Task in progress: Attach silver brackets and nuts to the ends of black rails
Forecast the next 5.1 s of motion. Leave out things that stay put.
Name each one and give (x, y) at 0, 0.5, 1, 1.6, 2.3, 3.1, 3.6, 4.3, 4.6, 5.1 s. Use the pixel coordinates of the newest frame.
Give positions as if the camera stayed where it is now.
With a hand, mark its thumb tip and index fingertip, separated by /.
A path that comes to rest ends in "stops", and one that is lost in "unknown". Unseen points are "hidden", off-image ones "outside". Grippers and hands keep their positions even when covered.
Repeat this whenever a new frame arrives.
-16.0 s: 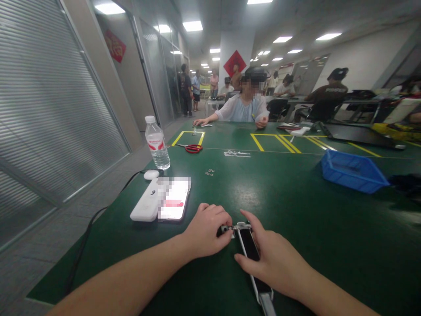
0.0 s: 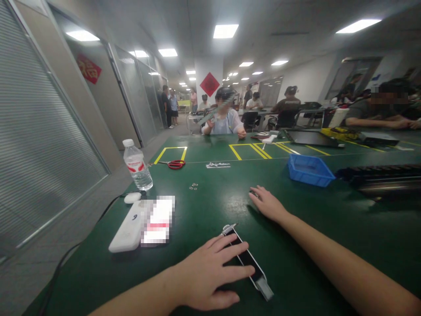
black rail with silver edges: (247, 259) (247, 273) (248, 277) (249, 283) (249, 285) (249, 285) (249, 285) (249, 278) (249, 274) (248, 275)
pile of silver brackets and nuts: (242, 212) (193, 211) (196, 219) (200, 222) (197, 216) (189, 204) (191, 209) stops
left hand: (236, 305)/(255, 272) (240, 309)/(257, 300) (233, 280)/(245, 268) (200, 225)/(201, 223) (195, 220)/(198, 222) (187, 204)/(190, 205) (188, 212)/(191, 209) (182, 224)/(186, 227) (191, 230)/(194, 234) (213, 244)/(221, 243)
right hand: (250, 195)/(251, 189) (192, 205)/(188, 207) (226, 194)/(216, 196) (235, 255)/(227, 246) (233, 254)/(226, 248) (232, 254)/(226, 250) (232, 255)/(226, 250) (234, 249)/(232, 248) (234, 245)/(236, 241) (242, 237)/(245, 243)

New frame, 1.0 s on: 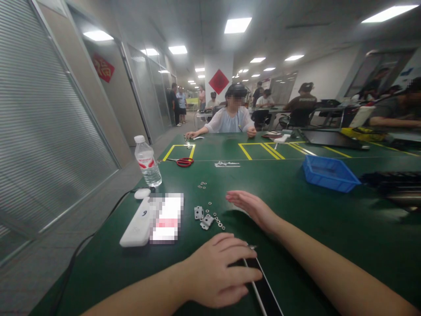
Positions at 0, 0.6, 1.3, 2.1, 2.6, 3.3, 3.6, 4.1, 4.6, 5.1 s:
pile of silver brackets and nuts: (206, 219) (210, 222) (207, 216) (199, 203) (201, 208) stops
left hand: (247, 288)/(260, 275) (209, 225)/(211, 223) (204, 219)/(207, 222) (196, 203)/(200, 204) (197, 211)/(200, 207) (191, 223)/(195, 226) (201, 229)/(203, 234) (223, 246)/(232, 245) (227, 245)/(234, 243) (227, 244)/(235, 243)
right hand: (238, 195)/(227, 196) (248, 261)/(238, 250) (246, 259)/(237, 252) (245, 259)/(237, 253) (244, 259)/(238, 254) (246, 253)/(243, 252) (246, 249)/(247, 245) (254, 241)/(257, 248) stops

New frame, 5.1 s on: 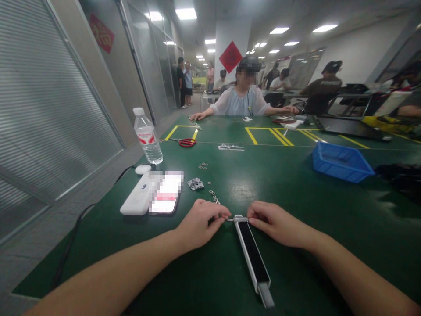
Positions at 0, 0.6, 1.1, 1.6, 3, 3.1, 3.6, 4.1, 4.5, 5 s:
black rail with silver edges: (251, 252) (252, 251) (252, 252) (249, 252) (244, 256) stops
left hand: (222, 220)/(229, 219) (222, 222)/(229, 220) (225, 224)/(229, 221) (224, 225)/(230, 221) (210, 209)/(220, 193) (210, 209)/(222, 193) (208, 208)/(218, 193) (207, 207)/(217, 195) stops

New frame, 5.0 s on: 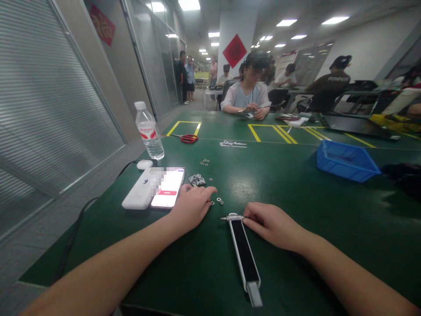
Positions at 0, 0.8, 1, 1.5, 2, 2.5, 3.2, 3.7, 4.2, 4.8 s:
left hand: (207, 201)/(216, 193) (225, 216)/(230, 204) (230, 221)/(232, 203) (235, 229)/(235, 208) (235, 232)/(237, 211) (235, 231)/(238, 213) (221, 221)/(223, 220) stops
right hand: (244, 221)/(247, 224) (244, 221)/(239, 216) (241, 225)/(235, 221) (239, 227)/(234, 226) (238, 230)/(235, 229) (239, 229)/(237, 229) (251, 220)/(251, 219) (248, 222)/(248, 222) (247, 221)/(247, 221) (242, 222)/(242, 222)

